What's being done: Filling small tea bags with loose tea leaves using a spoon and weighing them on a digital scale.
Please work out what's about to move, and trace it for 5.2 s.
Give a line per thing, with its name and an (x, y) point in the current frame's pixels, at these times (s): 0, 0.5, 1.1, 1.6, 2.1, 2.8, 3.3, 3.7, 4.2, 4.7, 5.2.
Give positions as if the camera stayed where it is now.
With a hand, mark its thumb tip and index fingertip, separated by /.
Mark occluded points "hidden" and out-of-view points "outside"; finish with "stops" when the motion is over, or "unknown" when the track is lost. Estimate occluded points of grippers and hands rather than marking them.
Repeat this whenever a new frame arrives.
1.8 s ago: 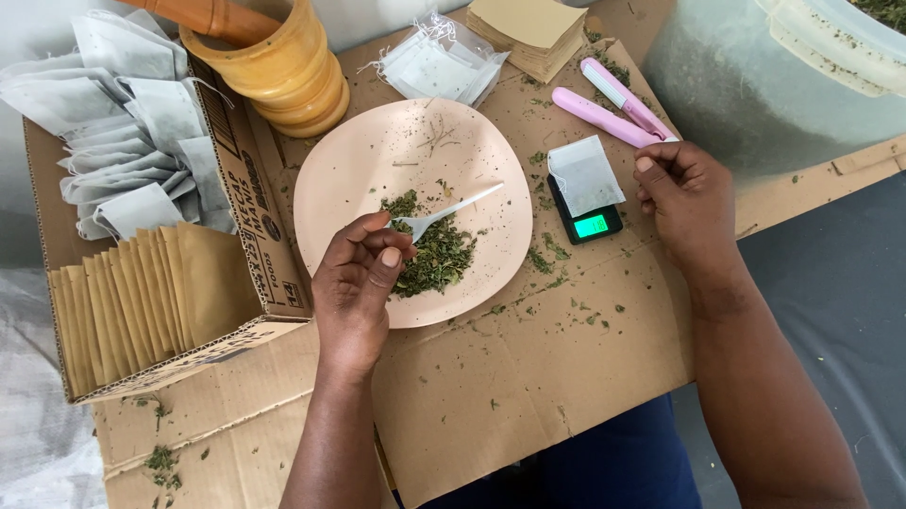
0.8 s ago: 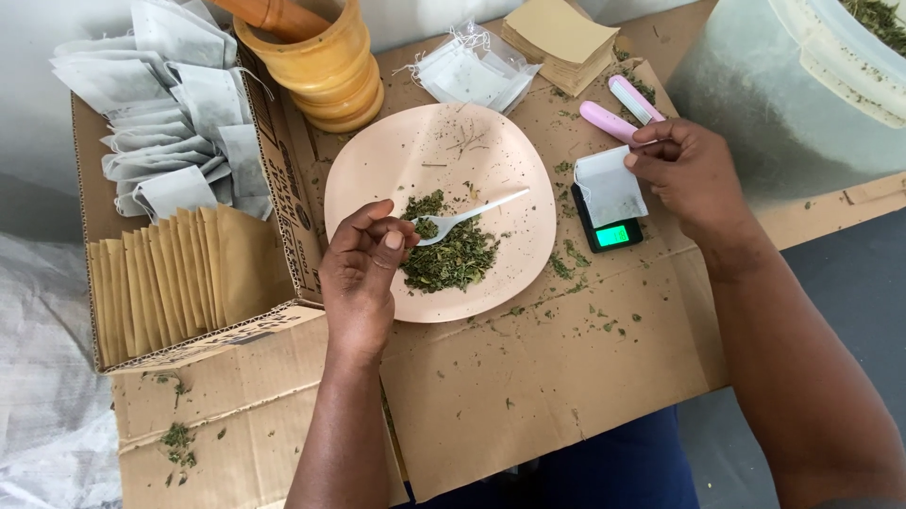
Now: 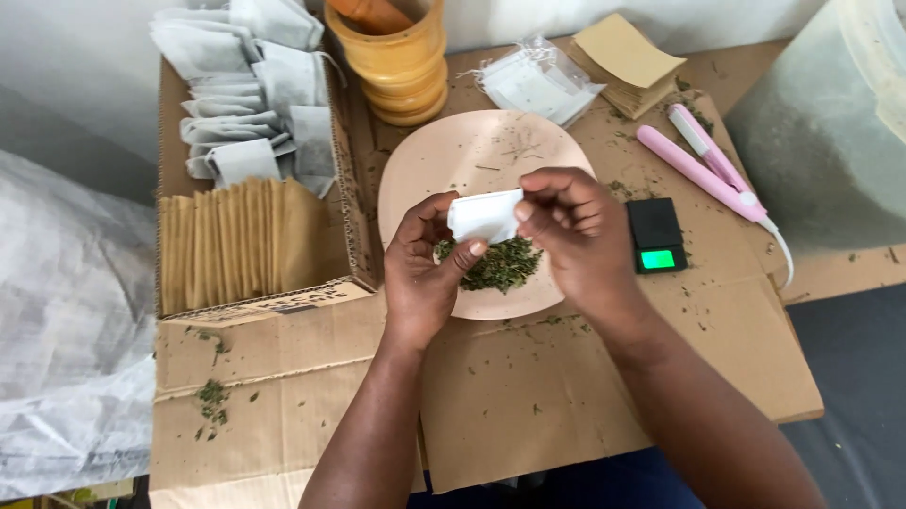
white tea bag: (486, 216) (454, 227) (443, 230) (446, 231) (448, 230) (447, 231) (449, 232) (451, 234) (455, 234) (454, 235) (470, 243)
white plastic spoon: (510, 222) (510, 222) (510, 215) (517, 226) (516, 234) (515, 236) (518, 227) (520, 230) (521, 233) (532, 216) (536, 200)
left hand: (484, 243)/(452, 196) (437, 220)/(433, 216) (425, 216)/(426, 216) (429, 218)/(427, 217) (426, 218)/(427, 217) (429, 219)/(429, 218) (430, 219)/(428, 217) (432, 219)/(433, 219) (437, 221)/(435, 218) (438, 222)/(438, 218) (450, 226)/(453, 220)
right hand: (516, 210)/(523, 184) (520, 208)/(515, 193) (532, 217)/(524, 210) (541, 222)/(532, 219) (541, 234)/(531, 229) (538, 232)/(529, 227) (544, 225)/(534, 219) (546, 229)/(537, 222) (544, 230)/(533, 223) (559, 214)/(547, 205) (565, 204)/(559, 189)

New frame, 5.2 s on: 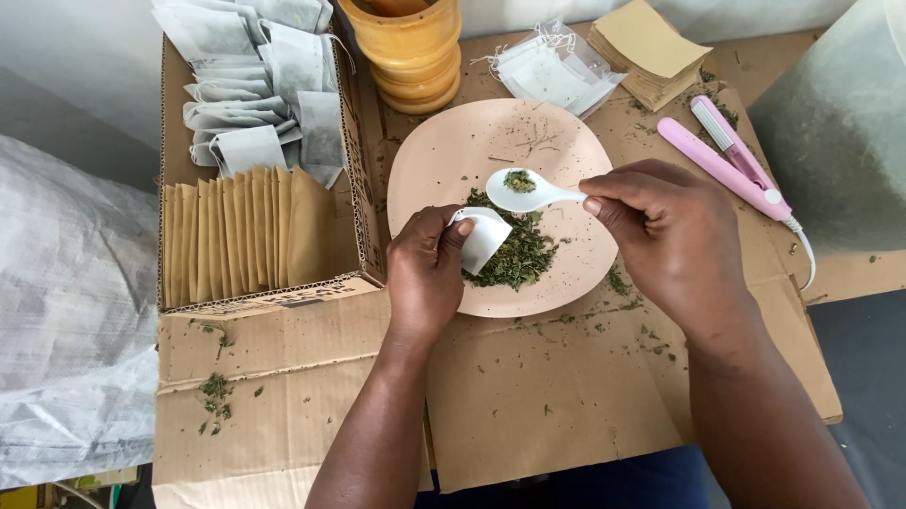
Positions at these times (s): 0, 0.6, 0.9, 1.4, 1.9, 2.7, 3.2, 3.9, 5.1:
white tea bag: (483, 238) (489, 247) (491, 248) (493, 247) (496, 250) (495, 250) (496, 250) (495, 247) (499, 237)
white plastic spoon: (553, 194) (548, 201) (547, 208) (541, 209) (542, 207) (542, 204) (543, 206) (551, 201) (538, 196)
left hand: (462, 220)/(466, 214) (469, 224)/(476, 215) (469, 224)/(478, 216) (472, 224)/(481, 215) (473, 224)/(484, 218) (474, 222)/(487, 219) (475, 224)/(486, 219) (473, 225)/(482, 211) (475, 223)/(496, 202)
right hand: (587, 200)/(581, 184) (584, 200)/(576, 189) (582, 205)/(574, 197) (581, 205)/(568, 205) (578, 206)/(566, 202) (576, 207)/(567, 198) (575, 211)/(566, 198) (578, 208)/(573, 192) (527, 234)/(516, 221)

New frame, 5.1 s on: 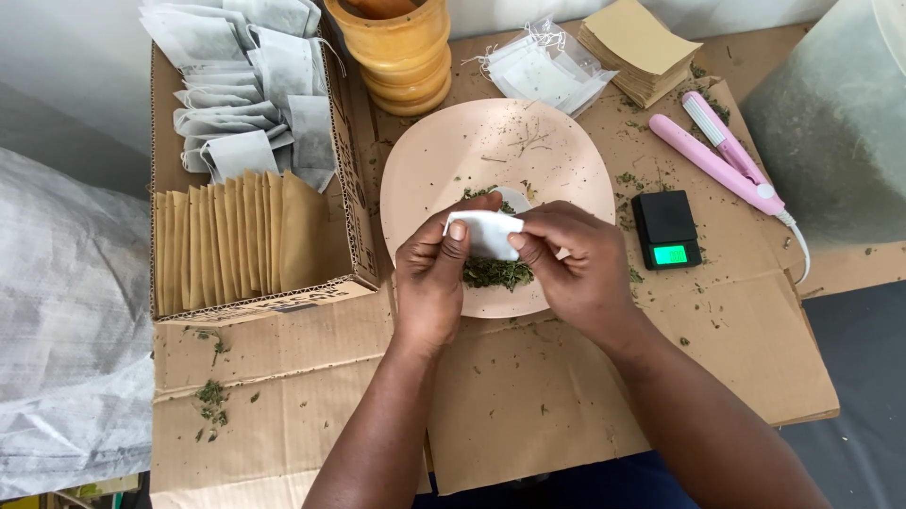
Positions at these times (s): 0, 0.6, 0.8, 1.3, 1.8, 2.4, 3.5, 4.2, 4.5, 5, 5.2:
white tea bag: (487, 235) (508, 224) (511, 225) (501, 226) (498, 233) (505, 221) (500, 230) (502, 232) stops
left hand: (463, 221)/(483, 199) (515, 251)/(508, 214) (520, 257)/(509, 219) (502, 236)/(496, 216) (495, 239)/(486, 218) (495, 233)/(486, 212) (491, 235)/(464, 234) (456, 227)/(450, 194) (471, 231)/(457, 203) (478, 231)/(459, 205) (491, 233)/(468, 203)
right hand: (514, 231)/(503, 218) (536, 219)/(531, 210) (537, 219)/(535, 205) (527, 228)/(527, 212) (528, 230)/(523, 215) (535, 225)/(535, 205) (527, 237)/(529, 213) (531, 234)/(535, 209) (528, 236)/(529, 212) (521, 244)/(522, 221) (523, 241)/(526, 218)

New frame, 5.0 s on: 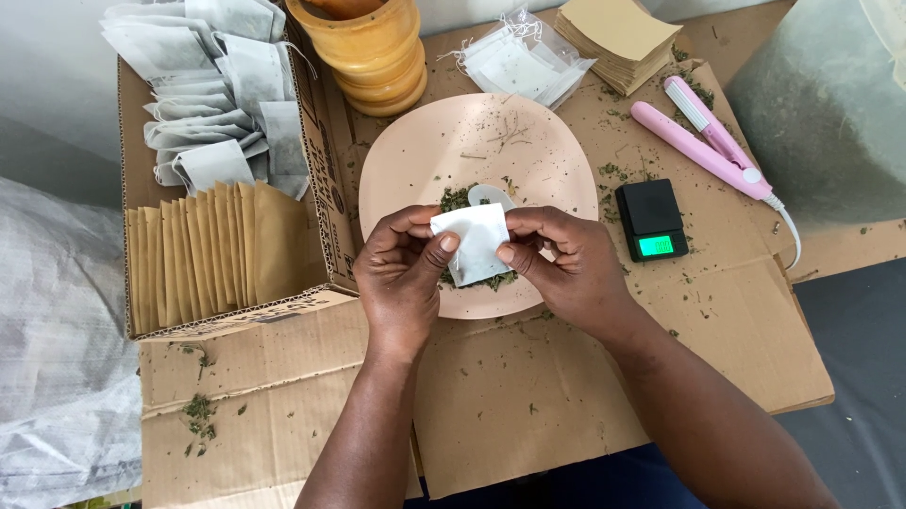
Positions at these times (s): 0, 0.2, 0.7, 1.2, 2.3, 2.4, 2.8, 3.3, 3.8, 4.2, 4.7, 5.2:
white tea bag: (473, 243) (476, 241) (476, 241) (555, 186) (651, 193) stops
left hand: (454, 236)/(434, 210) (466, 238)/(442, 207) (467, 244)/(439, 209) (433, 234)/(429, 199) (437, 229)/(443, 205) stops
right hand: (498, 247)/(498, 223) (500, 244)/(503, 220) (501, 243)/(504, 218) (576, 200)/(583, 164) (670, 199)/(680, 173) (674, 200)/(684, 175) (700, 184)/(700, 172) stops

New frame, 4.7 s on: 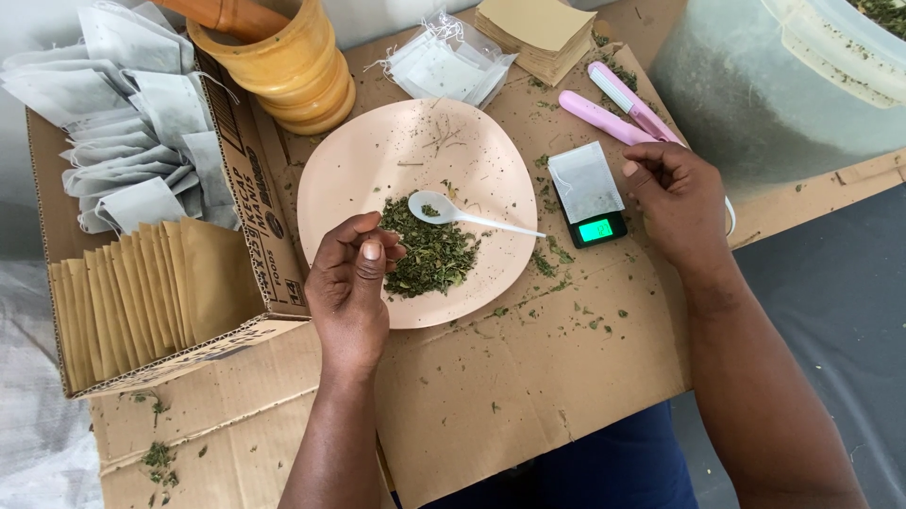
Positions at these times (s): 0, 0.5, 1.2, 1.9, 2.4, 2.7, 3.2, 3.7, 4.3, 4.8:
white tea bag: (586, 181) (586, 181) (584, 182) (561, 157) (394, 227) (389, 237) (387, 248) (387, 247) (411, 260) (409, 262)
white plastic spoon: (471, 218) (471, 218) (471, 218) (471, 218) (471, 218) (471, 218) (454, 218) (459, 210) (407, 216) (392, 226)
left hand: (372, 243)/(377, 219) (371, 242)/(376, 220) (369, 244)/(376, 218) (400, 256)/(388, 222) (395, 252)/(366, 213) (402, 250)/(376, 231) (373, 241)/(371, 245) (370, 240)/(374, 241) (393, 247)/(395, 246) (394, 245)/(396, 244)
right hand: (630, 164)/(624, 156) (630, 163)/(624, 156) (608, 142)/(602, 129) (592, 140)/(598, 113) (415, 209)/(412, 185) (414, 229)/(409, 209) (472, 209)/(463, 191) (478, 216)/(468, 206) (447, 210)/(434, 199) (441, 217)/(426, 208)

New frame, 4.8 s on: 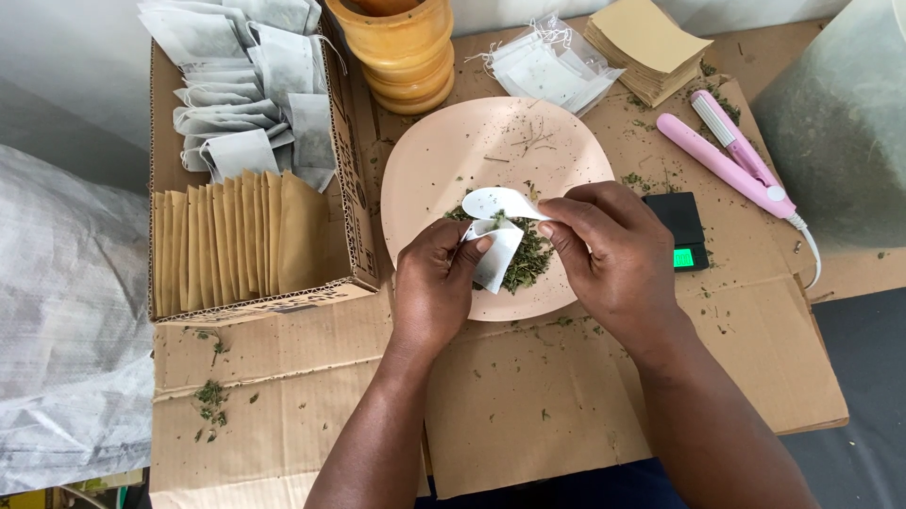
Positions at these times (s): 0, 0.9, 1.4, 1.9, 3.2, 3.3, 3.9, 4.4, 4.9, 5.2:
white tea bag: (494, 253) (481, 239) (499, 235) (509, 234) (523, 249) (530, 247) (702, 199) (680, 203) (673, 206) (673, 206)
white plastic spoon: (531, 211) (532, 221) (543, 227) stops
left hand: (488, 233)/(487, 233) (468, 228)/(474, 223) (477, 226)/(490, 208) (482, 233)/(493, 220) (512, 249)/(518, 244) (515, 248)/(521, 240) (514, 252)/(515, 227) stops
right hand: (548, 213)/(536, 201) (548, 217)/(542, 202) (521, 229)/(515, 222) (538, 218)/(528, 215) (549, 246)/(537, 226) (559, 239)/(548, 219) (732, 174)/(719, 185) (708, 177)/(699, 175) (722, 182)/(710, 173) (740, 188)/(726, 181)

